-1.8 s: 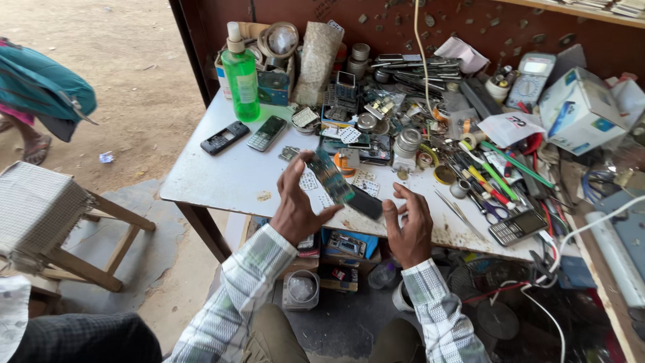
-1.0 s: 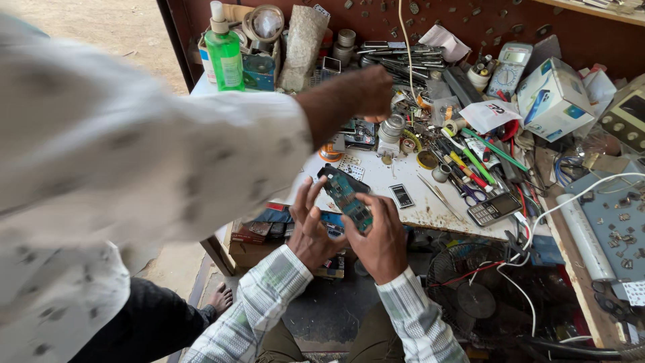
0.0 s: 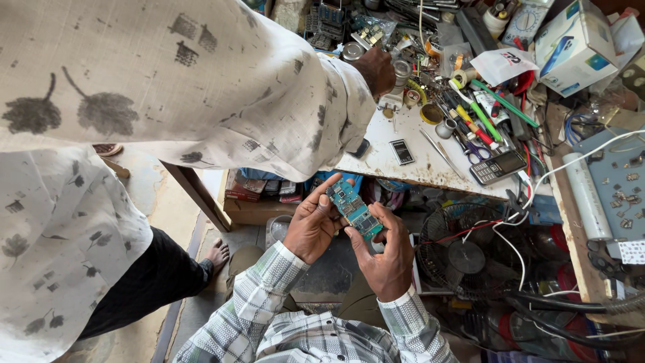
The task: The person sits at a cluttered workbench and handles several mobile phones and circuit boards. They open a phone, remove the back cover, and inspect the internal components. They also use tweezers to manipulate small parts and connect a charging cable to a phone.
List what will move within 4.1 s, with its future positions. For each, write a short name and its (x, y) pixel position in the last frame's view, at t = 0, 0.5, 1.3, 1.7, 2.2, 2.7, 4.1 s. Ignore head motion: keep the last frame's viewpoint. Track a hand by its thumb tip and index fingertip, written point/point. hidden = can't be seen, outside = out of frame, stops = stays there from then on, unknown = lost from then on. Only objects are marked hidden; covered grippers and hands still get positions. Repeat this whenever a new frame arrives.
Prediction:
teal circuit board: (355, 210) (355, 208) (370, 159) (363, 141) (358, 136) (349, 129) (346, 129)
left hand: (324, 195)/(339, 175) (326, 196)/(339, 177) (328, 208)/(325, 181) (305, 184)/(303, 175) (347, 145)/(333, 119) (348, 129)/(340, 108) (203, 74)/(176, 34)
right hand: (350, 232)/(377, 204) (350, 229)/(376, 202) (363, 173)/(388, 146) (351, 151)/(372, 120) (360, 152)/(383, 127) (346, 152)/(371, 118) (344, 146)/(370, 117)

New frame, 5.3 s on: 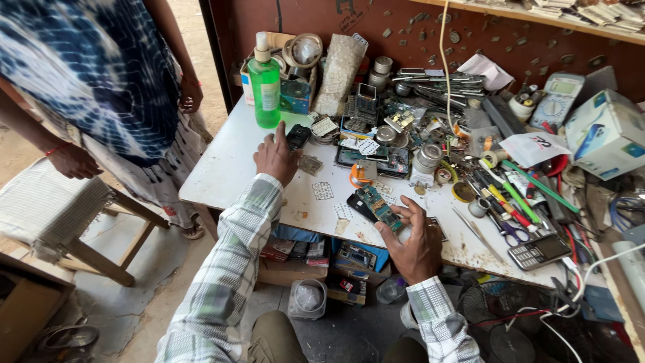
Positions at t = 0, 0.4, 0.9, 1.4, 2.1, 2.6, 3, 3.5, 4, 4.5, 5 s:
teal circuit board: (380, 208) (382, 209) (375, 212) (375, 207) (294, 134) (295, 136) (298, 141) (299, 148) stops
black phone housing: (362, 207) (362, 207) (370, 214) (374, 208) (293, 139) (294, 141) (298, 145) (299, 152) stops
left hand: (301, 153)/(280, 117) (319, 176)/(317, 162) (331, 187)/(333, 176) (346, 194)/(339, 177) (291, 129)/(287, 114) (294, 136)/(282, 123) (301, 139)/(288, 125) (300, 128)/(290, 116) (314, 178)/(315, 171) (316, 180)/(319, 175) (317, 182)/(317, 179)
right hand: (377, 224)/(405, 198) (382, 225)/(408, 198) (374, 228)/(397, 194) (376, 226)/(403, 195) (365, 246)/(396, 210) (376, 256)/(397, 226) (372, 253)/(390, 225) (375, 254)/(391, 227) (440, 244)/(461, 222) (429, 237)/(449, 218) (522, 243)/(559, 239)

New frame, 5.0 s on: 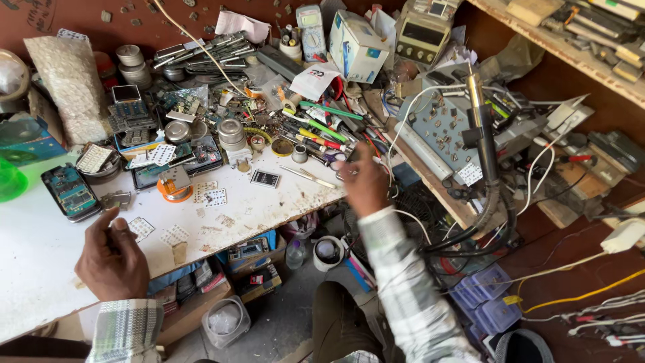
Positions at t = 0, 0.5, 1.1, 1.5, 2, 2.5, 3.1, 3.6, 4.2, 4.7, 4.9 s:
silver and maroon keypad phone: (353, 158) (353, 157) (378, 183) (356, 244) (353, 253) (345, 250) (322, 262) (307, 282) (301, 289) (293, 291) (287, 289)
white charging cable: (397, 133) (399, 128) (404, 126) (398, 152) (400, 155) (405, 150) (403, 147) (393, 156) (385, 162) stops
left hand: (117, 219)/(116, 215) (121, 222)/(119, 215) (123, 234)/(121, 224) (329, 267)/(326, 246) (346, 245)/(355, 243) (336, 245)/(346, 237) (310, 255)/(324, 249) (305, 288)/(303, 266) (305, 299)/(290, 269) (296, 303)/(273, 265) (288, 299)/(261, 263)
right hand: (337, 161)/(357, 143) (344, 160)/(377, 140) (379, 190)/(407, 177) (358, 254)/(388, 233) (375, 253)/(388, 234) (362, 238)/(364, 224) (355, 261)/(350, 248) (367, 255)/(387, 236) (375, 280)/(387, 263) (312, 312)/(311, 293) (307, 315)/(307, 292)

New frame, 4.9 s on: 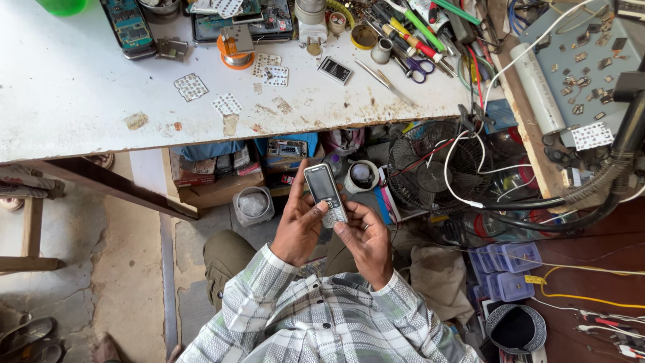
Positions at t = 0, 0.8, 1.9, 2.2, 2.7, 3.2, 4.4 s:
silver and maroon keypad phone: (326, 196) (313, 194) (322, 191) (323, 194) (317, 195) (306, 191) (312, 200)
black phone back cover: hidden hidden hidden hidden hidden (320, 184) (334, 96)
left hand: (326, 204)/(306, 162) (298, 190)/(298, 163) (334, 202)/(299, 163) (334, 200)/(309, 180) (328, 205)/(295, 166) (318, 209)/(286, 150) (289, 179)/(296, 149)
right hand: (339, 225)/(343, 204) (336, 215)/(335, 200) (356, 210)/(350, 178) (354, 213)/(346, 182) (354, 212)/(343, 188) (349, 211)/(330, 198) (325, 222)/(313, 205)

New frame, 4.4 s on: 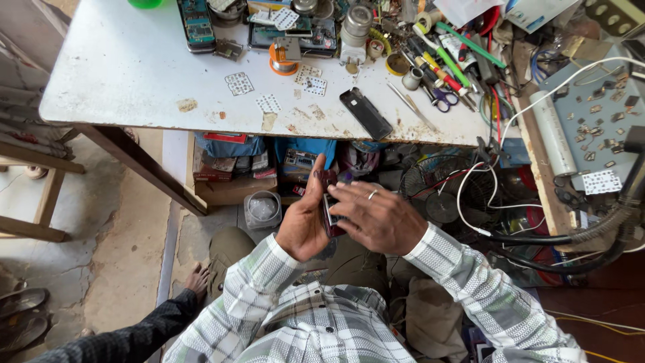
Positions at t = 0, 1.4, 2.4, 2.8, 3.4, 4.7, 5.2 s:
black phone back cover: (365, 113) (365, 113) (365, 113) (365, 113) (367, 114) (344, 199) hidden
phone battery: (332, 210) (370, 192) (335, 205) (336, 211) (326, 201) hidden hidden
left hand: (312, 180)/(323, 155) (307, 180)/(327, 155) (306, 180)/(321, 155) (310, 184)/(326, 157) (292, 175)/(327, 159) (312, 189)/(321, 162) (311, 190)/(329, 184)
right hand: (340, 225)/(332, 206) (382, 193)/(377, 183) (351, 220)/(339, 200) (346, 221)/(334, 206) (380, 129)/(407, 109) (354, 221)/(356, 198) (354, 234)/(354, 206)

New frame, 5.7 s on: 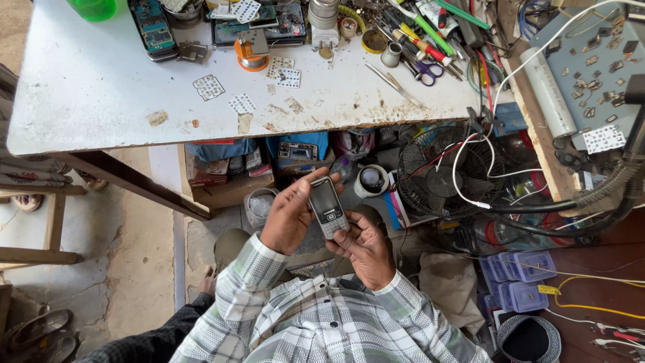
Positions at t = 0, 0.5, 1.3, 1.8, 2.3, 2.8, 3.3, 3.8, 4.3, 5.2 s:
silver and maroon keypad phone: (329, 208) (335, 215) (320, 210) (322, 213) (314, 208) (327, 206) (330, 210) (331, 209) (331, 209) (329, 200)
left hand: (302, 183)/(323, 170) (331, 225)/(335, 206) (322, 217)/(322, 206) (314, 192)/(313, 184) (304, 187)/(302, 178) (318, 214)/(311, 183) (320, 215)/(317, 190) (322, 214)/(319, 189) (322, 214)/(319, 189) (323, 206)/(309, 171)
right hand: (340, 233)/(337, 216) (344, 223)/(347, 207) (332, 215)/(333, 201) (334, 225)/(326, 210) (325, 218)/(318, 205) (338, 216)/(331, 203) (341, 219)/(335, 208) (341, 219)/(336, 208) (342, 219)/(336, 208) (335, 231)/(341, 199)

